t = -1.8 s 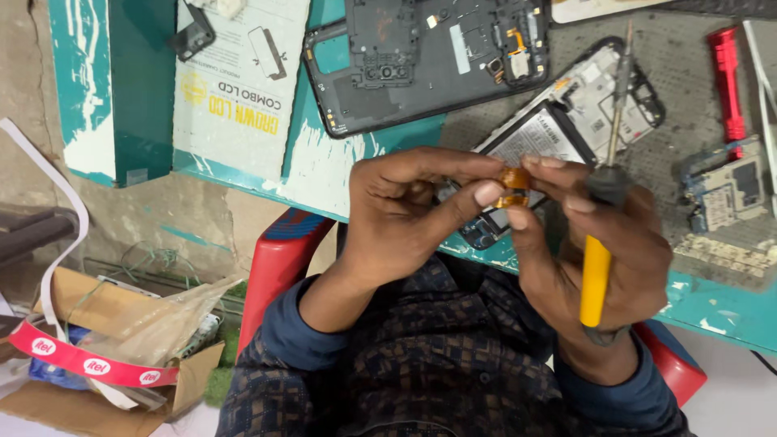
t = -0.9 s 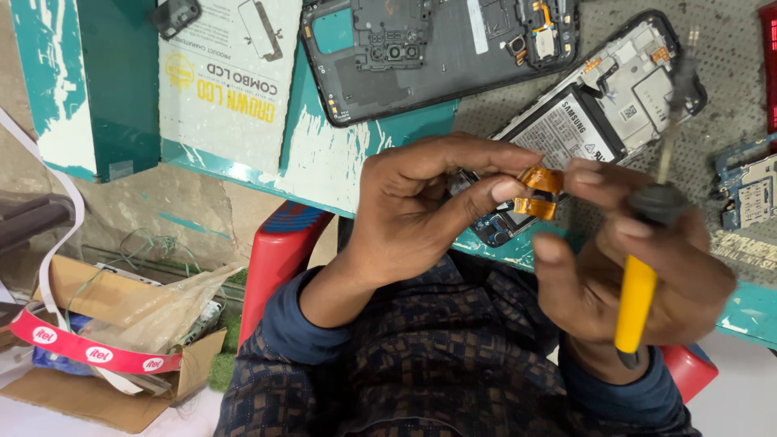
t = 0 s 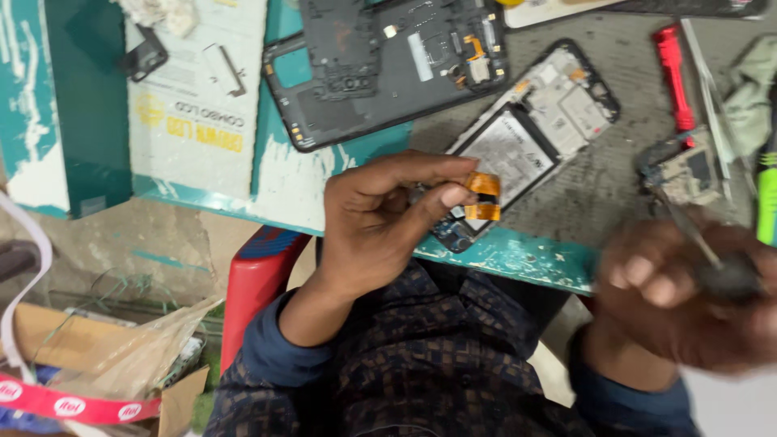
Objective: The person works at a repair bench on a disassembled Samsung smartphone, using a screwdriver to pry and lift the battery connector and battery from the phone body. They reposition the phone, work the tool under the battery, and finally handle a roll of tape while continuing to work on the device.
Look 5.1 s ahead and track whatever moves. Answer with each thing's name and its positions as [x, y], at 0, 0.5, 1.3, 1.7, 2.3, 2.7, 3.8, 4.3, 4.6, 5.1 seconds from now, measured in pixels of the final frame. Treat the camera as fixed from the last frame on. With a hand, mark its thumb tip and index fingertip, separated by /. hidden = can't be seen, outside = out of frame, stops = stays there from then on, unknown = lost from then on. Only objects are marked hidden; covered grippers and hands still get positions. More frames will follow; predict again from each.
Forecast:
yellow-handled soldering iron: [731, 279] [631, 263] [603, 252] [605, 253] [602, 251] [604, 253] [608, 262] [609, 259] [645, 237] [720, 192]
orange flex ribbon cable: [483, 198] [497, 195] [500, 197] [503, 198] [502, 196] [504, 197] [503, 198] [503, 200] [502, 195] [491, 174]
left hand: [452, 195]/[461, 169] [466, 192]/[468, 167] [472, 192]/[477, 164] [474, 192]/[476, 170] [473, 192]/[475, 167] [475, 192]/[476, 173] [474, 193]/[477, 172] [475, 192]/[476, 177] [475, 194]/[476, 167] [519, 28]/outside
right hand: [772, 318]/[732, 270] [606, 293]/[646, 270] [596, 283]/[623, 244] [595, 283]/[621, 247] [593, 284]/[619, 249] [595, 278]/[615, 245] [593, 293]/[614, 258] [602, 283]/[627, 247] unknown

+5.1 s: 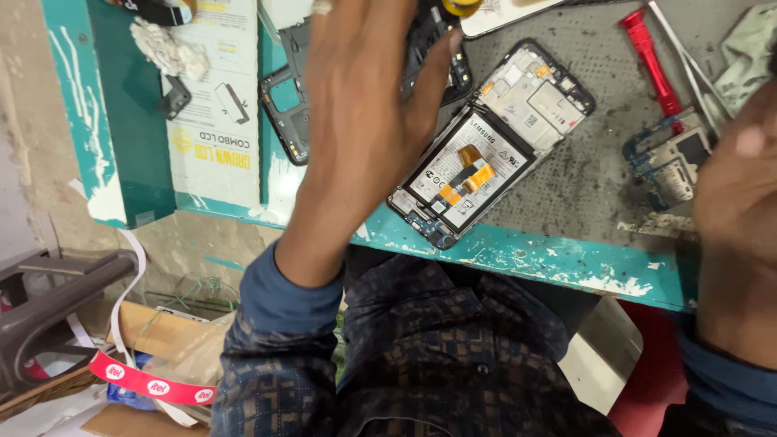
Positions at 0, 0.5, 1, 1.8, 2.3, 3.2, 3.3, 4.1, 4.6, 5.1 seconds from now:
yellow-handled soldering iron: [681, 176] [776, 102] [722, 84] [704, 75] [707, 80] [706, 82] [713, 81] [714, 82] [706, 88] [715, 89]
yellow solder wire spool: [461, 5] [428, 8] [431, 63] [444, 78] [446, 81] [447, 86] [447, 86] [448, 91] stops
left hand: [446, 37]/outside [455, 37]/outside [472, 109]/[409, 64] [484, 126]/[417, 84] [485, 132]/[420, 87] stops
right hand: outside outside outside/[734, 97] [767, 80]/[715, 91] [770, 87]/[717, 92] [769, 99]/[716, 92] [770, 98]/[718, 92] [739, 117]/[705, 106] [715, 130]/[693, 117] [697, 142]/[685, 127]

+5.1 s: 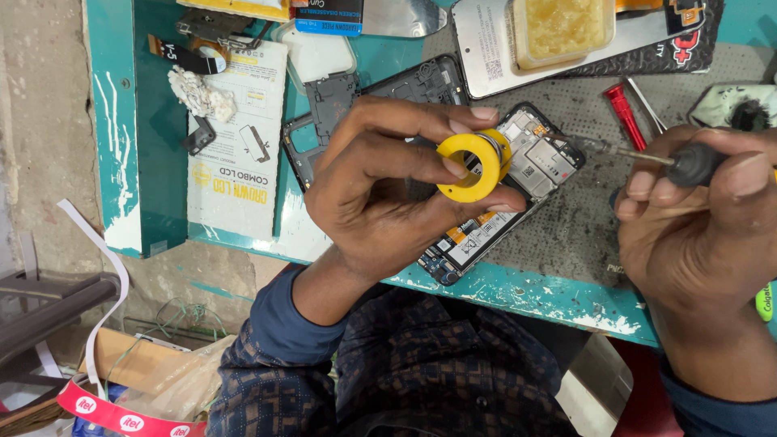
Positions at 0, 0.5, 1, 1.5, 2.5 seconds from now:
yellow-handled soldering iron: [694, 165] [617, 309] [569, 400] [567, 407] [577, 394]
yellow solder wire spool: [474, 165] [477, 196] [496, 342] stops
left hand: [508, 208]/[452, 168] [511, 246]/[462, 203] [507, 359]/[500, 351] [493, 366]/[504, 347] [501, 360]/[505, 345]
right hand: [682, 209]/[670, 194] [684, 235]/[676, 216] [555, 407]/[576, 400] [553, 412]/[579, 409] [562, 416]/[577, 388]

